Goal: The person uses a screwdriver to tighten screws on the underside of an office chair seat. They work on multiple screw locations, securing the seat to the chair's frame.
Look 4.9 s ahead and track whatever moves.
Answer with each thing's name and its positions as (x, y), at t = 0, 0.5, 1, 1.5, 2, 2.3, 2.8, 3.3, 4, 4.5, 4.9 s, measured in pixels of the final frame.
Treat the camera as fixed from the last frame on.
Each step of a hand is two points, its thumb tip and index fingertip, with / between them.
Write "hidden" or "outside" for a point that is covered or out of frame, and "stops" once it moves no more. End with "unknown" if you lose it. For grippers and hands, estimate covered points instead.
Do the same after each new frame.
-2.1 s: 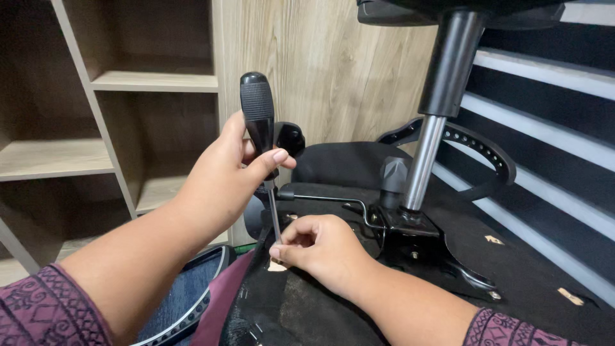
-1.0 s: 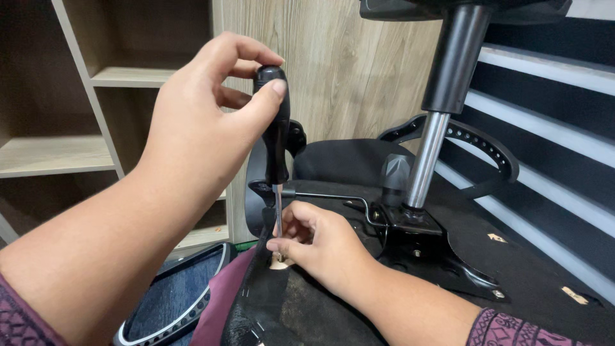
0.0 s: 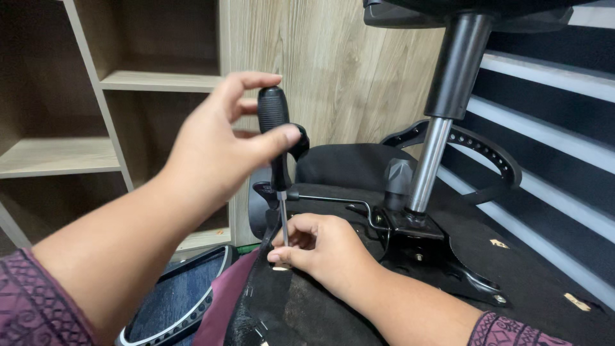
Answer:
black-handled screwdriver: (279, 163) (233, 125) (242, 135) (243, 137) (241, 137) (245, 139) (243, 138) (244, 140) (244, 140) (246, 141) (253, 150)
left hand: (289, 138)/(277, 81) (224, 99)/(173, 28) (236, 108)/(190, 42) (238, 111)/(192, 45) (233, 108)/(188, 47) (239, 111)/(193, 47) (237, 111)/(191, 49) (237, 112)/(192, 50) (239, 114)/(195, 51) (241, 115)/(198, 54) (254, 128)/(218, 61)
right hand: (273, 259)/(279, 251) (279, 259)/(279, 257) (275, 257)/(282, 256) (277, 256)/(277, 255) (285, 256)/(280, 253) (271, 259)/(283, 260) (285, 256)/(279, 253) (286, 257)/(279, 254) (282, 259)/(280, 255) (281, 258)/(281, 256) (279, 250)/(283, 254)

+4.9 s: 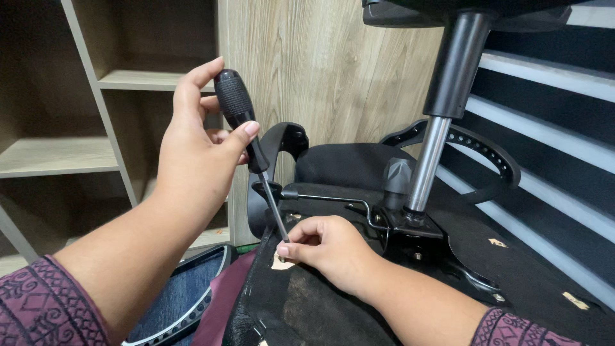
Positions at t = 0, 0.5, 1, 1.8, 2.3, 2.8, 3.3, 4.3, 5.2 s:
black-handled screwdriver: (254, 152) (252, 150) (258, 155) (270, 159) (267, 159) (271, 168) (266, 162) (261, 163) (257, 165)
left hand: (255, 130)/(220, 64) (254, 128)/(218, 62) (261, 136)/(232, 66) (277, 144)/(258, 63) (273, 141)/(252, 65) (278, 152)/(256, 82) (276, 141)/(249, 64) (268, 140)/(238, 72) (256, 105)/(235, 81)
right hand: (280, 252)/(284, 255) (285, 254)/(285, 255) (284, 251)/(280, 248) (286, 255)/(284, 255) (283, 255)/(283, 255) (285, 247)/(278, 243) (284, 256)/(285, 257) (280, 256)/(282, 256) (283, 255)/(278, 251)

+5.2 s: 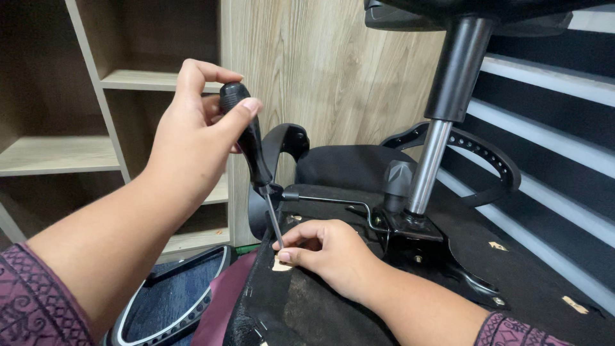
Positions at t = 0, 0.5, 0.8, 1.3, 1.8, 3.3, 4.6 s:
black-handled screwdriver: (257, 165) (265, 163) (265, 161) (266, 166) (270, 163) (252, 165) (264, 165)
left hand: (257, 105)/(235, 81) (258, 94)/(259, 79) (269, 114)/(257, 78) (289, 120)/(257, 77) (289, 130)/(264, 74) (235, 90)/(234, 79) (263, 109)/(252, 80)

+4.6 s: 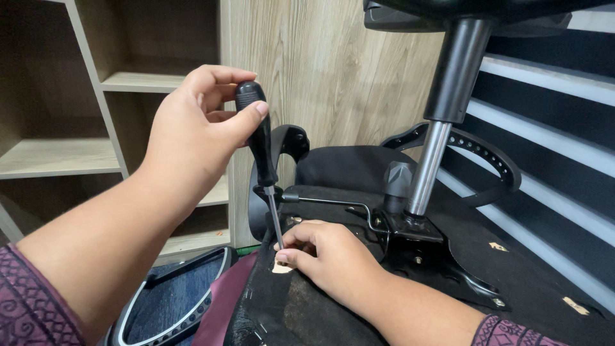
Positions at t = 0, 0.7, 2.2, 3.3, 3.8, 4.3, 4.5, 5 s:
black-handled screwdriver: (264, 165) (268, 167) (267, 164) (267, 165) (275, 170) (283, 167) (278, 164) (270, 162)
left hand: (263, 110)/(252, 81) (267, 95)/(263, 83) (269, 111)/(249, 81) (268, 97)/(261, 90) (276, 100)/(279, 89) (298, 131)/(289, 82) (297, 126)/(281, 73) (298, 121)/(264, 72)

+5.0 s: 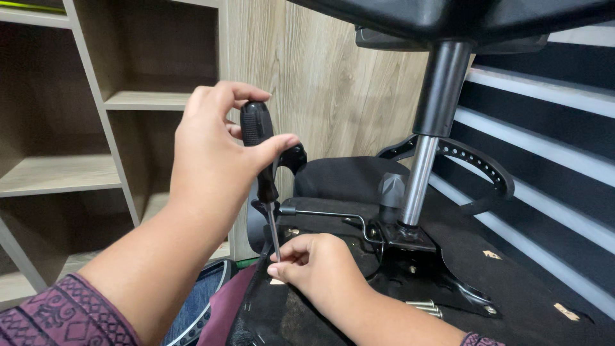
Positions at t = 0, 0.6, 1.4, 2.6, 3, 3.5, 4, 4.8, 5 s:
black-handled screwdriver: (266, 183) (272, 184) (269, 183) (320, 180) (332, 190) (327, 195) stops
left hand: (293, 144)/(260, 100) (294, 150)/(274, 98) (283, 153)/(267, 100) (326, 206)/(323, 153) (280, 284)/(274, 272) (285, 280)/(289, 271) (285, 273)/(291, 261) (285, 281)/(276, 267) (281, 276)/(290, 265)
right hand: (272, 272)/(275, 264) (272, 270)/(278, 273) (273, 272)/(281, 270) (300, 222)/(303, 211) (306, 222)/(332, 184) (308, 223)/(333, 184) (308, 221)/(331, 187) (306, 225)/(327, 187) (305, 226)/(327, 188)

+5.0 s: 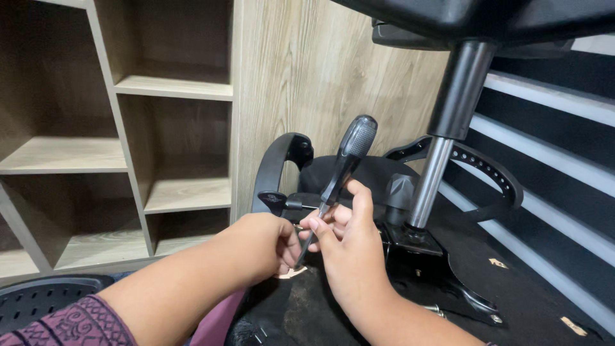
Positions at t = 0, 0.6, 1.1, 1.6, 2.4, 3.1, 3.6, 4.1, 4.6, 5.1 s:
black-handled screwdriver: (334, 187) (334, 188) (333, 186) (335, 187) (335, 189) (331, 186) (325, 186) (306, 180) (291, 176) (291, 176)
left hand: (285, 270)/(294, 259) (284, 271)/(283, 267) (295, 277)/(284, 260) (280, 273)/(282, 264) (286, 269)/(291, 262) (294, 272)/(286, 257) (287, 274)/(285, 253) (290, 276)/(284, 262) (289, 277)/(286, 262) (291, 272)/(288, 264)
right hand: (313, 221)/(337, 183) (313, 220)/(338, 178) (313, 219)/(339, 182) (312, 220)/(339, 180) (313, 220)/(338, 180) (311, 219)/(335, 181) (307, 221)/(329, 179) (297, 163)/(335, 103) (284, 117)/(282, 97) (285, 108)/(284, 97)

